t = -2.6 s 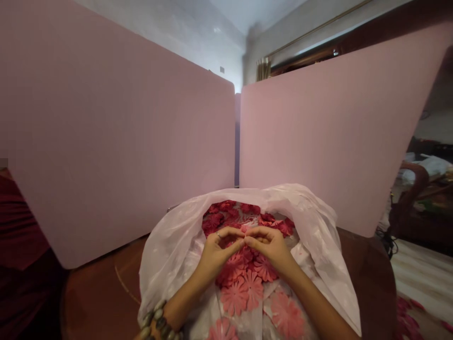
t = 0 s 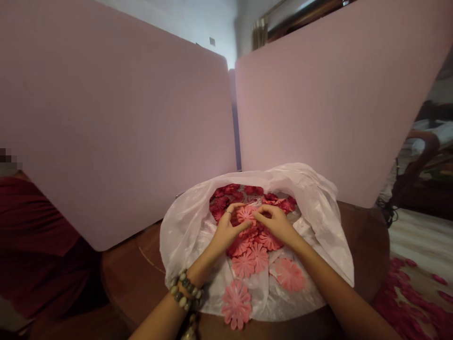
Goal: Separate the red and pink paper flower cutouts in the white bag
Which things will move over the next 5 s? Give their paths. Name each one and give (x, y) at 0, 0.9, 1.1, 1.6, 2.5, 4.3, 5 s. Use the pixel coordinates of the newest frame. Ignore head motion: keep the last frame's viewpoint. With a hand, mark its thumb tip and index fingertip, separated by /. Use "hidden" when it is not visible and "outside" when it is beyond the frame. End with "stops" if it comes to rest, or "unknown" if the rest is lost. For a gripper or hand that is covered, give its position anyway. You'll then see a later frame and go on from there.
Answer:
bunch of loose pink paper flowers: (250, 258) (250, 258) (250, 258) (250, 258) (253, 249) (273, 214) (269, 218)
left hand: (252, 220)/(246, 208) (252, 221)/(251, 214) (253, 222)/(254, 218) (235, 208)/(235, 207) (221, 204)/(226, 203) (265, 240)/(263, 228) (256, 228)/(256, 234)
right hand: (252, 213)/(256, 221) (250, 215)/(253, 223) (251, 214)/(258, 222) (256, 211)/(263, 218) (240, 241)/(243, 237) (275, 202)/(269, 209) (274, 200)/(274, 206)

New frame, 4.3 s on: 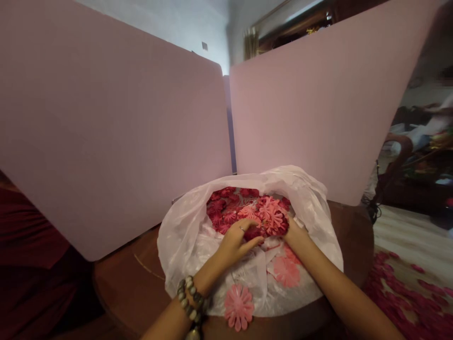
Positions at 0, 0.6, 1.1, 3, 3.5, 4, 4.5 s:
bunch of loose pink paper flowers: (270, 214) (265, 219) (258, 217) (254, 214) hidden hidden hidden
left hand: (263, 239)/(261, 228) (254, 229)/(254, 234) (252, 225)/(241, 230) (250, 217)/(249, 223) (229, 205)/(242, 203) (233, 213)/(239, 207) (243, 215)/(241, 212)
right hand: (271, 203)/(265, 210) (270, 201)/(270, 207) (260, 204)/(261, 211) (267, 213)/(261, 196) (220, 203)/(226, 191) (197, 237)/(211, 205) (245, 194)/(243, 198)

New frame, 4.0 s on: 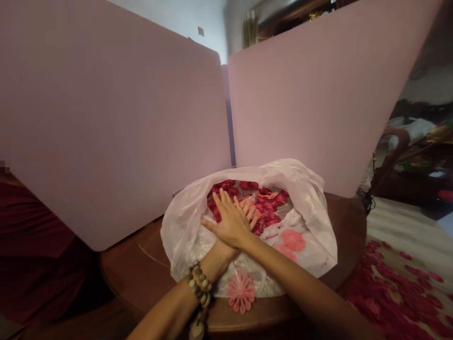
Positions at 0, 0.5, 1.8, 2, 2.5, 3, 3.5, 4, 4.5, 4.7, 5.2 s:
left hand: (233, 205)/(239, 199) (242, 207)/(240, 204) (242, 206)/(231, 200) (241, 205)/(231, 199) (242, 212)/(236, 209) (249, 212)/(247, 200) (248, 211)/(250, 204) (248, 208)/(246, 202) stops
right hand: (199, 228)/(211, 197) (245, 186)/(242, 191) (245, 206)/(247, 210) (245, 205)/(248, 211) (246, 205)/(249, 209) (250, 200)/(252, 203) (247, 203)/(248, 207) (246, 206)/(249, 209) stops

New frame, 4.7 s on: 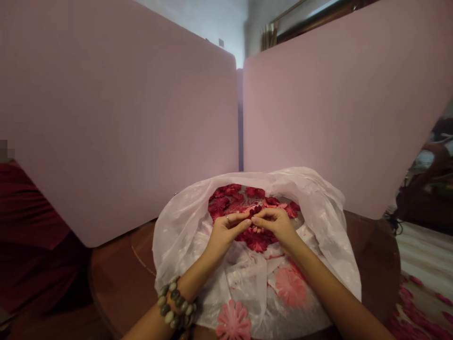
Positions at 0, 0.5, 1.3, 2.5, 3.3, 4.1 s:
stack of red paper flowers: (254, 213) (254, 213) (242, 215) (251, 212) (251, 212) (255, 202)
left hand: (253, 223)/(251, 215) (253, 222)/(251, 216) (227, 204)/(225, 212) (250, 218)/(250, 217) (250, 219)/(250, 222) (235, 208)/(230, 216)
right hand: (250, 220)/(253, 223) (250, 219)/(252, 223) (250, 216)/(255, 222) (250, 217)/(252, 221) (250, 217)/(252, 222) (263, 205)/(265, 211)

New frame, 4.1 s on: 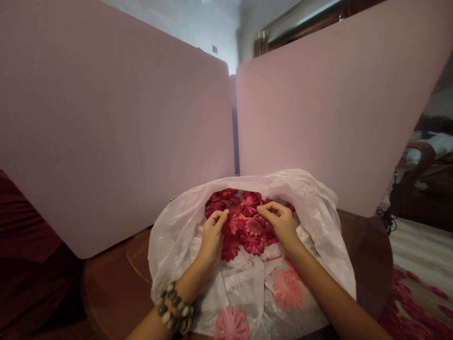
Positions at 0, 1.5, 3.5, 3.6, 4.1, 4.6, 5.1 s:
stack of red paper flowers: (251, 205) (246, 218) (250, 209) (249, 211) (245, 216) stops
left hand: (231, 212)/(226, 220) (247, 223)/(240, 230) (213, 204)/(213, 209) (217, 204)/(220, 210) (247, 222)/(241, 223) stops
right hand: (258, 208)/(260, 214) (246, 225)/(248, 228) (258, 209)/(261, 216) (257, 210)/(260, 217) (245, 223)/(247, 228) stops

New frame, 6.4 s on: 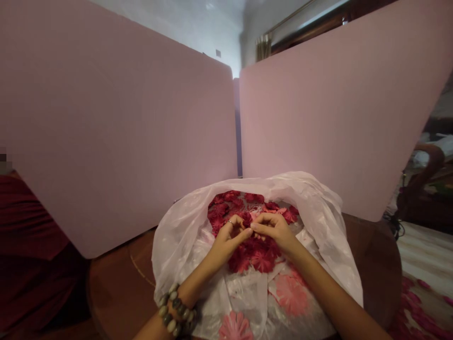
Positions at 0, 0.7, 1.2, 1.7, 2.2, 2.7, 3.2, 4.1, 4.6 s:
left hand: (252, 229)/(244, 231) (251, 228)/(245, 233) (243, 222)/(243, 232) (240, 221)/(239, 225) (246, 222)/(242, 230) (246, 222)/(240, 231) (249, 225)/(243, 235) (252, 228)/(247, 227) (248, 225)/(243, 227)

